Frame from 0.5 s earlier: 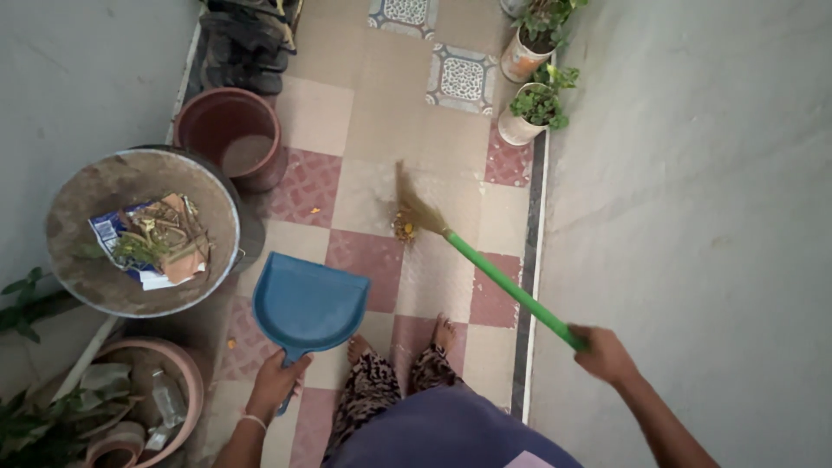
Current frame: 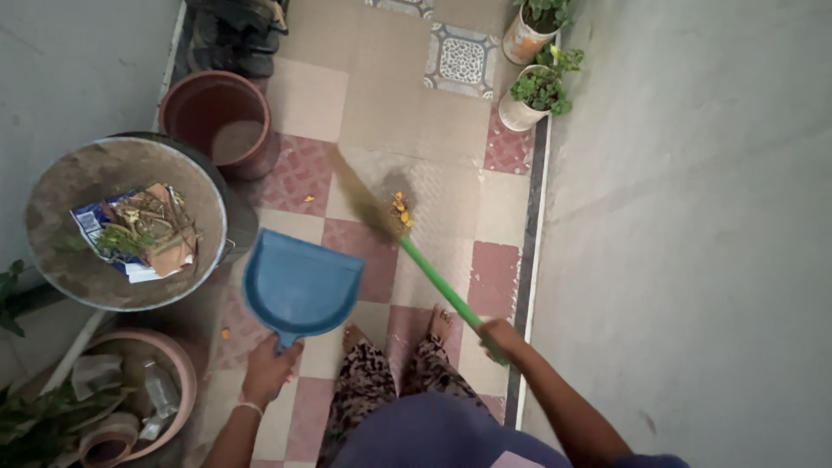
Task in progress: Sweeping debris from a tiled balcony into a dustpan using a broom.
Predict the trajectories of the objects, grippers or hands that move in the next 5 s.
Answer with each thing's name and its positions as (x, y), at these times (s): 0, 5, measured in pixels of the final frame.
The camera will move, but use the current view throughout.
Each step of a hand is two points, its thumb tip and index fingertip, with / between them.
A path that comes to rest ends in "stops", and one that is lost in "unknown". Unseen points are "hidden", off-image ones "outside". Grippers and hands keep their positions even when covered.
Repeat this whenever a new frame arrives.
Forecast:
blue plastic dustpan: (300, 287) (126, 279)
grass broom with green handle: (419, 260) (372, 269)
small pile of yellow petals and debris: (402, 211) (157, 246)
left hand: (300, 342)/(291, 353) (115, 329)/(106, 334)
right hand: (480, 328)/(479, 338) (452, 346)/(460, 342)

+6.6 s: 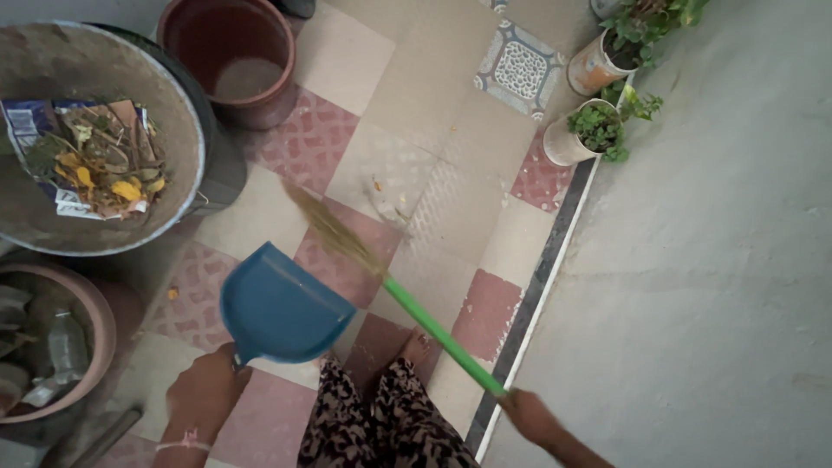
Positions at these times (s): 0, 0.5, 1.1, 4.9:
blue plastic dustpan: (282, 309) (307, 319) (322, 322) (20, 269)
grass broom with green handle: (411, 307) (461, 308) (489, 215) (354, 254)
left hand: (248, 370)/(236, 353) (271, 379)/(260, 361) (288, 375)/(278, 356) (24, 306)/(28, 300)
right hand: (499, 394)/(513, 406) (545, 417)/(547, 444) (576, 315)/(558, 285) (410, 305)/(412, 315)

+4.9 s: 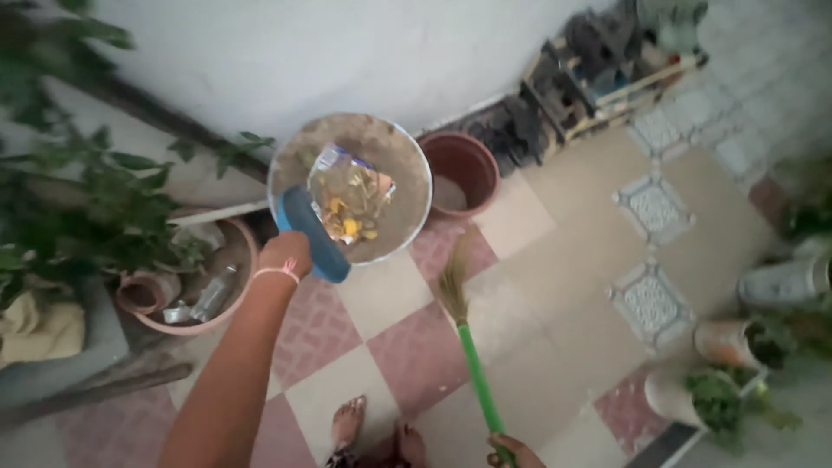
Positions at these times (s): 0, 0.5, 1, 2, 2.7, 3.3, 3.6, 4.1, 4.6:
blue plastic dustpan: (312, 234) outside outside outside hidden hidden hidden hidden hidden
grass broom with green handle: (471, 356) hidden hidden outside hidden hidden hidden hidden hidden
left hand: (299, 255)/(297, 252) outside unknown

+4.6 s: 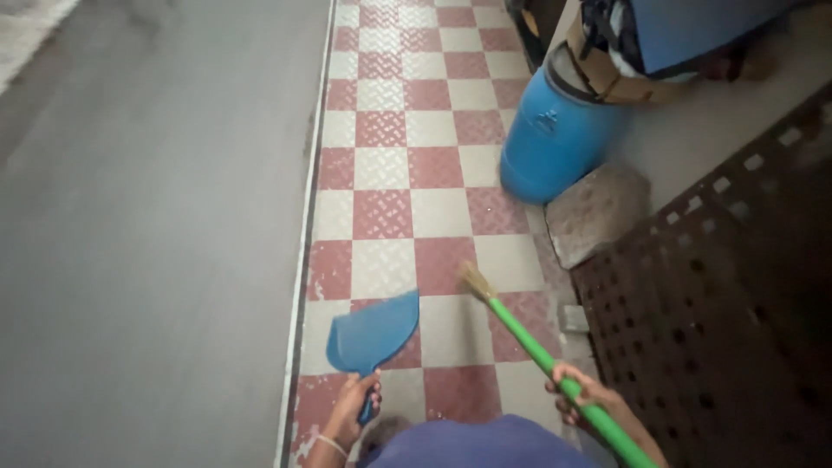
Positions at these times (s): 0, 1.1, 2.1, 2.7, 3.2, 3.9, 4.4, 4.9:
blue plastic dustpan: (373, 335) (418, 367) (392, 277) (405, 185) (366, 149) (378, 94) (373, 65) (380, 61)
grass broom with green handle: (536, 351) (590, 398) (535, 299) (511, 168) (490, 136) (494, 88) (486, 63) (488, 76)
left hand: (376, 369)/(367, 376) (425, 407)/(416, 415) (400, 326)/(392, 330) (415, 215)/(410, 221) (374, 175)/(366, 181) (382, 116)/(376, 122) (371, 82)/(366, 90) (377, 81)/(373, 83)
right hand: (572, 387)/(557, 376) outside/(641, 456) (607, 357)/(581, 342) (553, 191)/(537, 188) (526, 155)/(514, 155) (517, 107)/(508, 106) (514, 80)/(509, 79) (515, 85)/(510, 88)

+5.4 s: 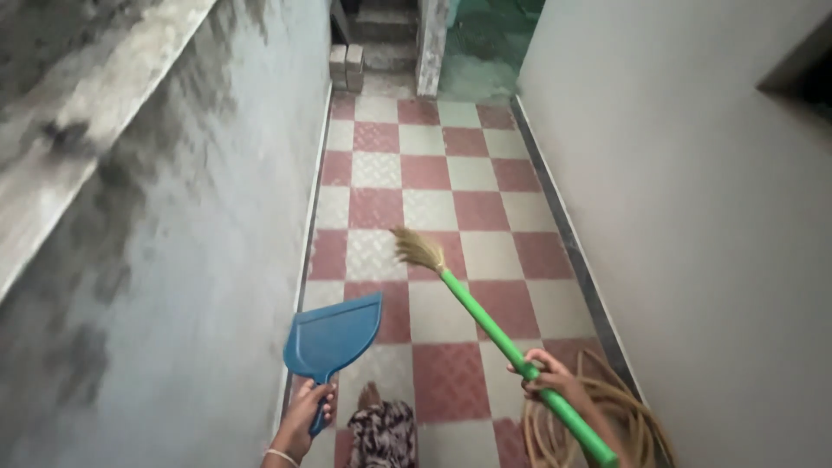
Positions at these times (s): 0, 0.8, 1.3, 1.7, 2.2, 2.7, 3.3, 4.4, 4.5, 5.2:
blue plastic dustpan: (333, 338) (338, 302) (362, 252) (356, 231) (347, 280) (349, 289) (363, 274) (385, 294) (389, 303) (392, 287)
grass broom with green handle: (486, 324) (476, 333) (471, 253) (469, 235) (448, 216) (411, 208) (411, 190) (414, 199) (406, 232) (392, 160)
left hand: (332, 385)/(327, 385) (343, 336)/(335, 336) (369, 281)/(362, 282) (365, 264)/(356, 266) (370, 307)/(363, 312) (383, 312)/(377, 317) (399, 293)/(393, 300) (429, 295)/(430, 304) (432, 299)/(433, 308) (434, 283)/(432, 291)
right hand: (527, 389)/(521, 365) (515, 412)/(514, 398) (503, 302)/(498, 295) (507, 272)/(504, 271) (481, 251)/(475, 249) (508, 199)/(481, 196) (504, 154)/(476, 160) (471, 202)/(469, 202) (467, 222)/(461, 223) (439, 160)/(437, 157)

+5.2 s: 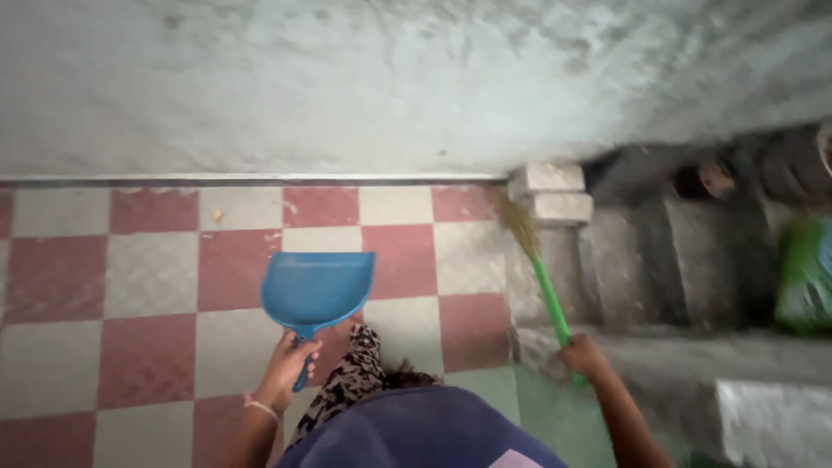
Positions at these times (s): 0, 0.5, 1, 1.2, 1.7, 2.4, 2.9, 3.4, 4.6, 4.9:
blue plastic dustpan: (317, 290) (309, 284) (310, 323) (314, 325) (361, 394) (406, 318) (449, 309) (445, 323) (460, 360) (461, 368)
grass broom with green handle: (543, 283) (353, 227) (331, 218) (251, 189) (267, 205) (396, 267) (190, 282) (381, 287) (322, 324) (188, 323)
left hand: (318, 341)/(311, 339) (334, 327)/(330, 326) (359, 330)/(354, 332) (362, 320)/(359, 325) (401, 351)/(408, 354) (418, 270)/(421, 275) (450, 258)/(455, 263) (449, 271)/(451, 277) (462, 307)/(468, 309) (463, 319)/(468, 321)
right hand: (551, 352)/(557, 348) (448, 254)/(441, 249) (385, 203)/(394, 198) (346, 174)/(348, 173) (317, 189)/(312, 181) (321, 215)/(308, 221) (235, 212)/(232, 205) (301, 243)/(292, 247) (280, 242)/(277, 239) (241, 248)/(236, 245)

